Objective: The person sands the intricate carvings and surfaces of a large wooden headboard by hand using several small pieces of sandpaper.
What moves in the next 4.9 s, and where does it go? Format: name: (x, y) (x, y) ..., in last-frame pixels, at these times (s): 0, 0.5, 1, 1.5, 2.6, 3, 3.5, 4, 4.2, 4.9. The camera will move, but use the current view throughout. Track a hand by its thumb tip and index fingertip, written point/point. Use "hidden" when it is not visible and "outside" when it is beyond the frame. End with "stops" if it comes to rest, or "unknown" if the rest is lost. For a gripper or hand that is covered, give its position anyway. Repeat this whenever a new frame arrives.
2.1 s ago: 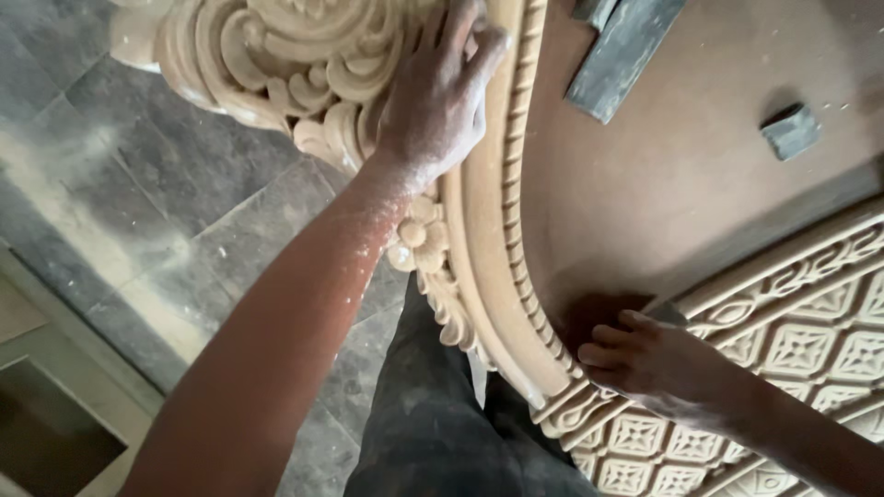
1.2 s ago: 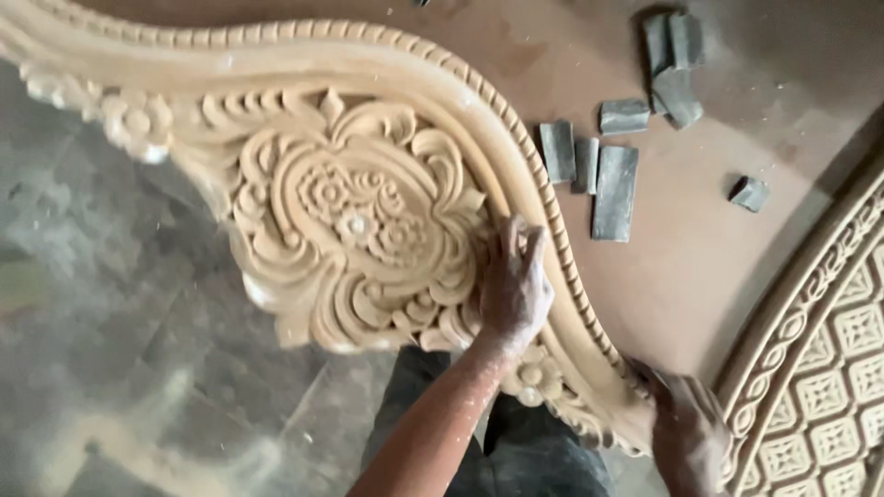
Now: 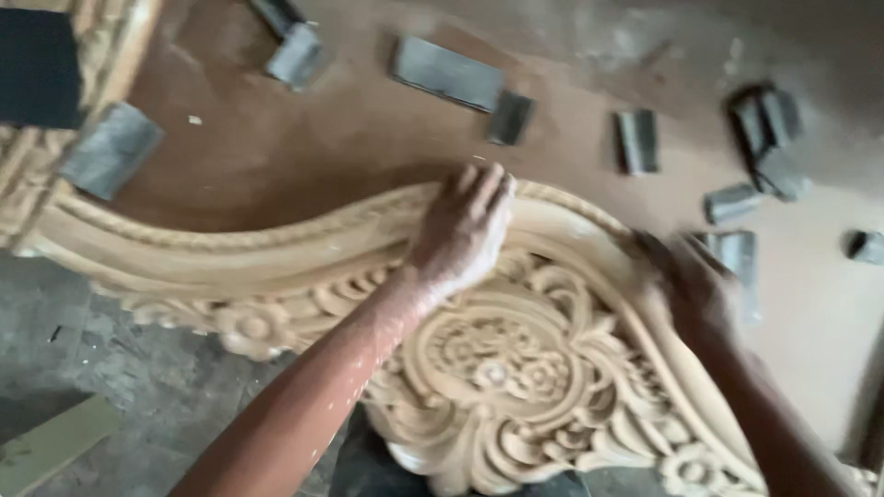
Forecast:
folded gray sandpaper strip: (646, 251) (390, 227) (347, 224) (288, 221) (251, 191) (287, 113) (217, 109) outside outside outside
gray rectangular sandpaper piece: (110, 149) (203, 128) outside outside stops
black square sandpaper sheet: (36, 69) (36, 69) (36, 69) outside outside stops
small dark folded sandpaper piece: hidden outside outside outside outside outside outside outside (245, 30) outside
left hand: (503, 215)/(506, 181) (245, 193)/(213, 150) (421, 43)/outside (94, 67)/(122, 28) (155, 81)/(167, 38) (176, 57)/(186, 14) outside outside outside outside
right hand: (674, 249)/(645, 233) (431, 224)/(423, 219) (434, 204)/(426, 191) (319, 219)/(314, 215) (275, 189)/(250, 177) (288, 112)/(295, 92) (224, 105)/(242, 71) outside outside outside

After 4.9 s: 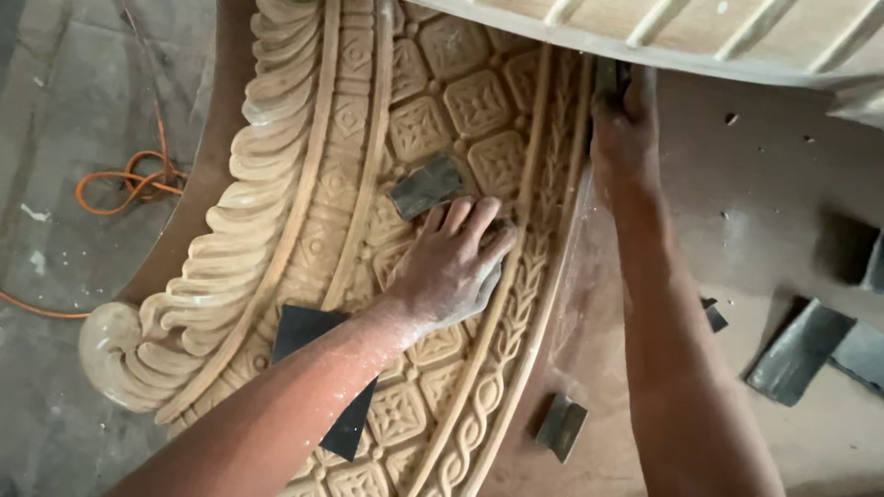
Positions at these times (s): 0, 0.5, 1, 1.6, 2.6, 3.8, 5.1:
folded gray sandpaper strip: (608, 77) (599, 81) (601, 90) hidden (600, 186) (500, 339) (451, 386)
left hand: (503, 261)/(509, 231) (504, 266)/(509, 236) (496, 264)/(506, 229) (498, 266)/(509, 229) (496, 269)/(511, 239) (427, 373)/(463, 392) (409, 446)/(423, 460)
right hand: (602, 87)/(612, 42) (609, 139)/(607, 80) (646, 96)/(651, 33) (614, 63)/outside (593, 203)/(609, 153) (641, 481)/(701, 452) (626, 456)/(691, 429)

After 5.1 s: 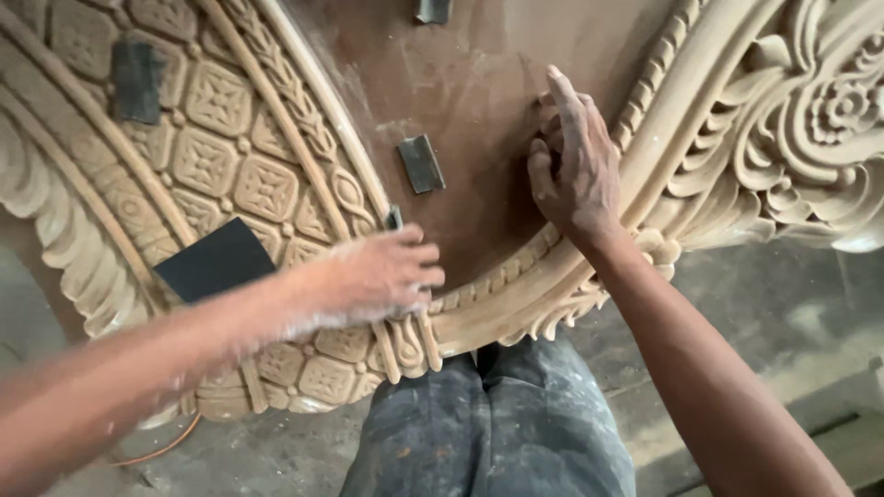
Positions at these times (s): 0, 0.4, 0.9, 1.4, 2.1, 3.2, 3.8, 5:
folded gray sandpaper strip: (395, 224) (375, 265) (402, 248) (350, 135) (394, 235) (337, 411) outside (443, 361)
left hand: (402, 289)/(422, 291) (401, 313)/(434, 298) (413, 303)/(439, 292) (383, 181)/(401, 186) (404, 310)/(412, 314) (361, 458)/(375, 461) outside (351, 364)/(336, 345)
right hand: (548, 150)/(557, 73) (549, 145)/(563, 71) (560, 147)/(571, 69) (573, 132)/(597, 55) (572, 142)/(608, 73) (606, 422)/(653, 399) outside (467, 387)/(457, 355)

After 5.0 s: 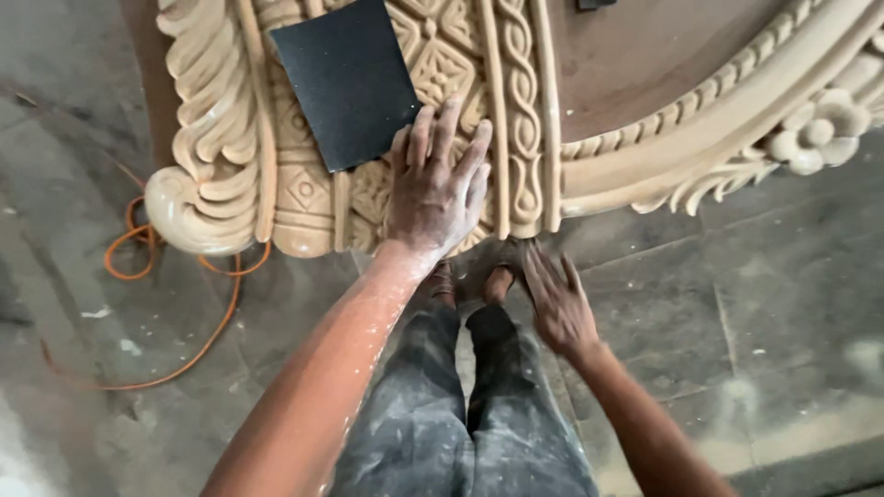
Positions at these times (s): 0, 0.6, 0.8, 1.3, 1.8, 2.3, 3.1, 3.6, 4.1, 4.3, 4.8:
folded gray sandpaper strip: (526, 260) (546, 240) (639, 205) (611, 141) (657, 217) (546, 242) (576, 233) (596, 227) (632, 241) (604, 291) (607, 254)
left hand: (487, 162)/(489, 118) (481, 159)/(482, 115) (478, 153)/(478, 112) (475, 156)/(479, 110) (473, 155)/(476, 110) (473, 169)/(475, 123) (475, 167)/(481, 120) (471, 164)/(481, 115) (470, 163)/(480, 119) (467, 159)/(478, 116) (461, 162)/(471, 117)
right hand: (549, 292)/(544, 255) (564, 281)/(542, 243) (609, 239)/(634, 210) (603, 189)/(610, 152) (617, 268)/(626, 214) (545, 252)/(574, 191) (535, 258)/(591, 203) (576, 238)/(613, 197) (633, 244)/(673, 205) (592, 326)/(598, 277) (611, 263)/(618, 197)

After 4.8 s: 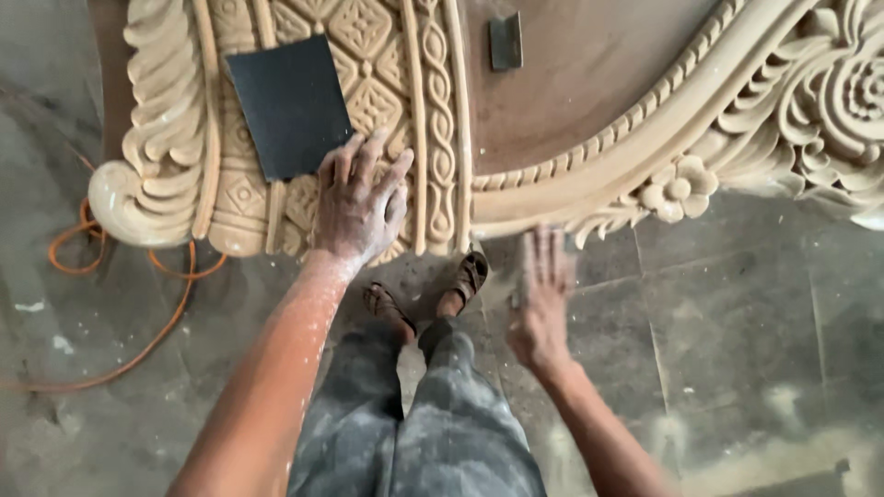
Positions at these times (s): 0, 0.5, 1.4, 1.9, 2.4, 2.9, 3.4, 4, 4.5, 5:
folded gray sandpaper strip: (525, 276) (573, 252) (673, 202) (681, 175) (667, 160) (604, 170) (596, 198) (605, 196) (811, 84) (865, 71)
left hand: (400, 190)/(408, 152) (402, 194)/(410, 157) (490, 177)/(504, 142) (555, 176)/(568, 137) (546, 174)/(567, 135) (541, 168)/(566, 125) (543, 166)/(569, 127) (563, 165)/(589, 126) (615, 162)/(628, 108) (659, 114)/(678, 90)
right hand: (530, 284)/(533, 228) (622, 212)/(667, 176) (636, 226)/(677, 177) (627, 191)/(674, 147) (597, 197)/(634, 146) (564, 193)/(602, 143) (540, 195)/(592, 180) (535, 206)/(589, 179) (752, 79)/(806, 46) (798, 65)/(840, 21)

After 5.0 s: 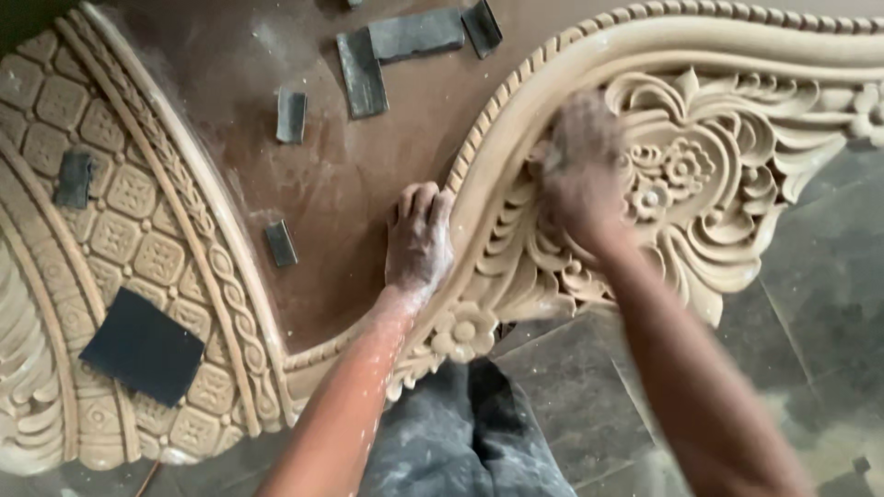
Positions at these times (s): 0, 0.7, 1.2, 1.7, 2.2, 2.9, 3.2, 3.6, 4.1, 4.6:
folded gray sandpaper strip: (608, 136) (663, 104) (771, 118) (877, 133) outside (822, 233) (758, 268) (749, 249) (732, 282) (715, 315)
left hand: (448, 220)/(450, 201) (512, 196)/(508, 165) (713, 171)/(756, 109) (706, 154)/(740, 119) (698, 154)/(737, 120) (705, 167)/(719, 139) (610, 265)/(642, 234) (593, 268)/(610, 242) (581, 252)/(587, 224) (570, 239)/(571, 210)
right hand: (549, 148)/(576, 100) (624, 126)/(666, 83) outside outside outside (789, 242)/(834, 198) (745, 251)/(776, 203) (734, 244)/(774, 195) (664, 365)/(680, 321) (705, 367)/(713, 315)

